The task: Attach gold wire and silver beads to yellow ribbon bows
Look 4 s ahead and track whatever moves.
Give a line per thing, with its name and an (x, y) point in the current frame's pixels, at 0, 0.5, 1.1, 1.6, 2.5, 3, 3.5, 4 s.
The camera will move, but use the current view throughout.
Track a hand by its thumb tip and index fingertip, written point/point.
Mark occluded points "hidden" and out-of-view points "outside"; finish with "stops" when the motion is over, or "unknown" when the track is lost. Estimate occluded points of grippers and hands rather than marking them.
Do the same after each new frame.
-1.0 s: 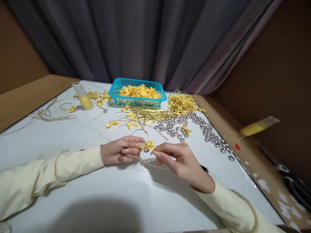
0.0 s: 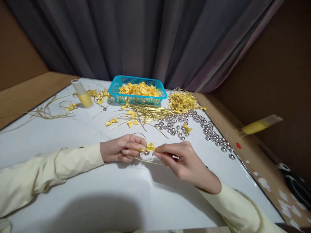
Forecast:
yellow ribbon bow with gold wire loop and silver bead: (149, 148) (149, 155) (150, 150) (149, 148) (152, 149) (150, 153) (149, 154) (151, 141)
needle with thin yellow thread: (154, 152) (153, 156) (155, 155) (154, 155) (161, 148) (159, 148) (157, 149) (156, 149)
left hand: (145, 147)/(143, 149) (145, 154)/(143, 156) (144, 149)/(143, 150) (145, 148)/(144, 149) (150, 148)/(146, 151) (151, 150)/(146, 155) (151, 151)/(147, 156) (147, 142)/(145, 144)
right hand: (157, 153)/(153, 161) (163, 157)/(155, 167) (165, 156)/(159, 166) (158, 153)/(158, 162) (166, 148)/(162, 155) (162, 153)/(152, 160) (161, 153)/(151, 160) (163, 150)/(156, 156)

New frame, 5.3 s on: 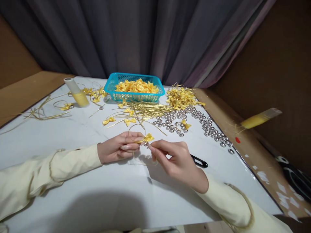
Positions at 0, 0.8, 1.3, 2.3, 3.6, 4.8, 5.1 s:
yellow ribbon bow with gold wire loop and silver bead: (147, 138) (146, 144) (145, 146) (147, 146) (146, 148) (146, 145) (146, 145)
left hand: (141, 144)/(141, 140) (140, 144)/(140, 146) (140, 144)/(139, 147) (143, 145)/(141, 150) (143, 146)/(143, 152) (143, 145)/(141, 150) (143, 145)/(141, 149)
right hand: (153, 148)/(151, 157) (151, 151)/(150, 159) (149, 150)/(151, 161) (150, 151)/(155, 164) (161, 155)/(152, 162) (156, 149)/(149, 158) (158, 149)/(148, 157)

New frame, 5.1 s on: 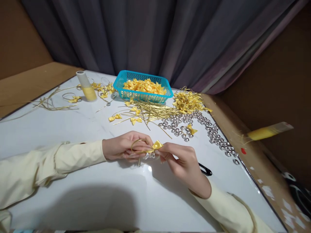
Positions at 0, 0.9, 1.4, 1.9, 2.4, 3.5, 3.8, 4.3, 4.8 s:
yellow ribbon bow with gold wire loop and silver bead: (155, 147) (156, 148) (155, 146) (155, 147) (154, 155) (155, 152) (157, 144) (156, 140) (156, 134)
needle with thin yellow thread: hidden hidden hidden hidden hidden (209, 121) (198, 126) (185, 137) (161, 144)
left hand: (152, 147)/(150, 151) (154, 150)/(149, 152) (154, 148)/(149, 151) (155, 150)/(150, 152) (155, 155)/(150, 159) (155, 153)/(149, 157) (155, 144)/(154, 149) (155, 139)/(155, 144) (152, 135)/(153, 139)
right hand: (166, 152)/(156, 159) (173, 158)/(160, 162) (166, 154)/(158, 161) (164, 149)/(161, 158) (156, 157)/(160, 160) (226, 120)/(215, 140) (208, 123)/(205, 144) (197, 129)/(198, 149) (165, 140)/(169, 157)

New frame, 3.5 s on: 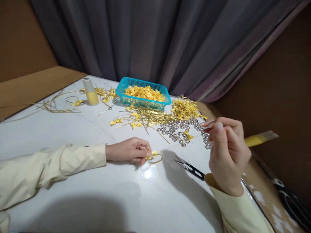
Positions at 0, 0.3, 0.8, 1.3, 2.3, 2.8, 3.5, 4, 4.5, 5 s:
yellow ribbon bow with gold wire loop and silver bead: (154, 155) (156, 148) (156, 144) (155, 139) (153, 139) (152, 139) (155, 146) (155, 156) (153, 161) (153, 164)
needle with thin yellow thread: (203, 128) (194, 132) (182, 141) (160, 147) hidden hidden (164, 147) (211, 133) (236, 129) (174, 140)
left hand: (155, 156)/(149, 160) (155, 148)/(153, 153) (155, 143)/(154, 147) (152, 139)/(153, 143) (152, 139)/(150, 143) (151, 139)/(150, 143) (154, 146)/(155, 148) (154, 156)/(151, 159) (151, 162)/(148, 164) (152, 164)/(148, 166)
right hand: (217, 127)/(208, 144) (202, 130)/(200, 148) (192, 135)/(193, 153) (164, 144)/(167, 161) (164, 162)/(160, 169) (156, 159)/(158, 169) (168, 148)/(169, 162) (217, 127)/(213, 143) (253, 117)/(248, 134) (181, 137)/(175, 145)

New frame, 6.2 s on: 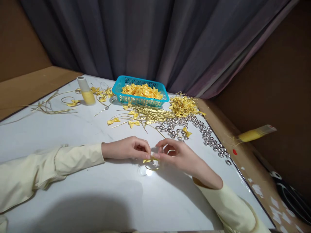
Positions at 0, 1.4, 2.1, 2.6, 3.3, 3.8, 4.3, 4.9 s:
yellow ribbon bow with gold wire loop and silver bead: (151, 161) (155, 151) (151, 152) (148, 153) (148, 154) (148, 155) (147, 156) (147, 153)
left hand: (152, 158)/(149, 161) (153, 154)/(151, 157) (151, 155)/(149, 159) (150, 153)/(149, 159) (150, 156)/(147, 161) (149, 152)/(149, 158) (151, 152)/(147, 159) (150, 164)/(150, 158)
right hand: (155, 153)/(157, 151) (159, 153)/(157, 152) (157, 154)/(151, 155) (160, 152)/(149, 154) (160, 153)/(148, 155) (160, 156)/(148, 157) (162, 158)/(152, 162) (157, 157)/(148, 159)

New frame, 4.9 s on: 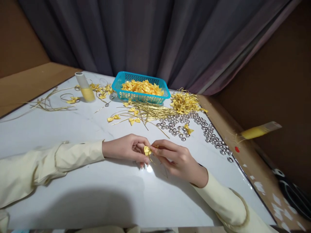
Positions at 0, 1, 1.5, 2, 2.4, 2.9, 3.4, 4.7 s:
left hand: (151, 162)/(151, 156) (154, 154)/(150, 158) (152, 153)/(149, 159) (151, 154)/(149, 159) stops

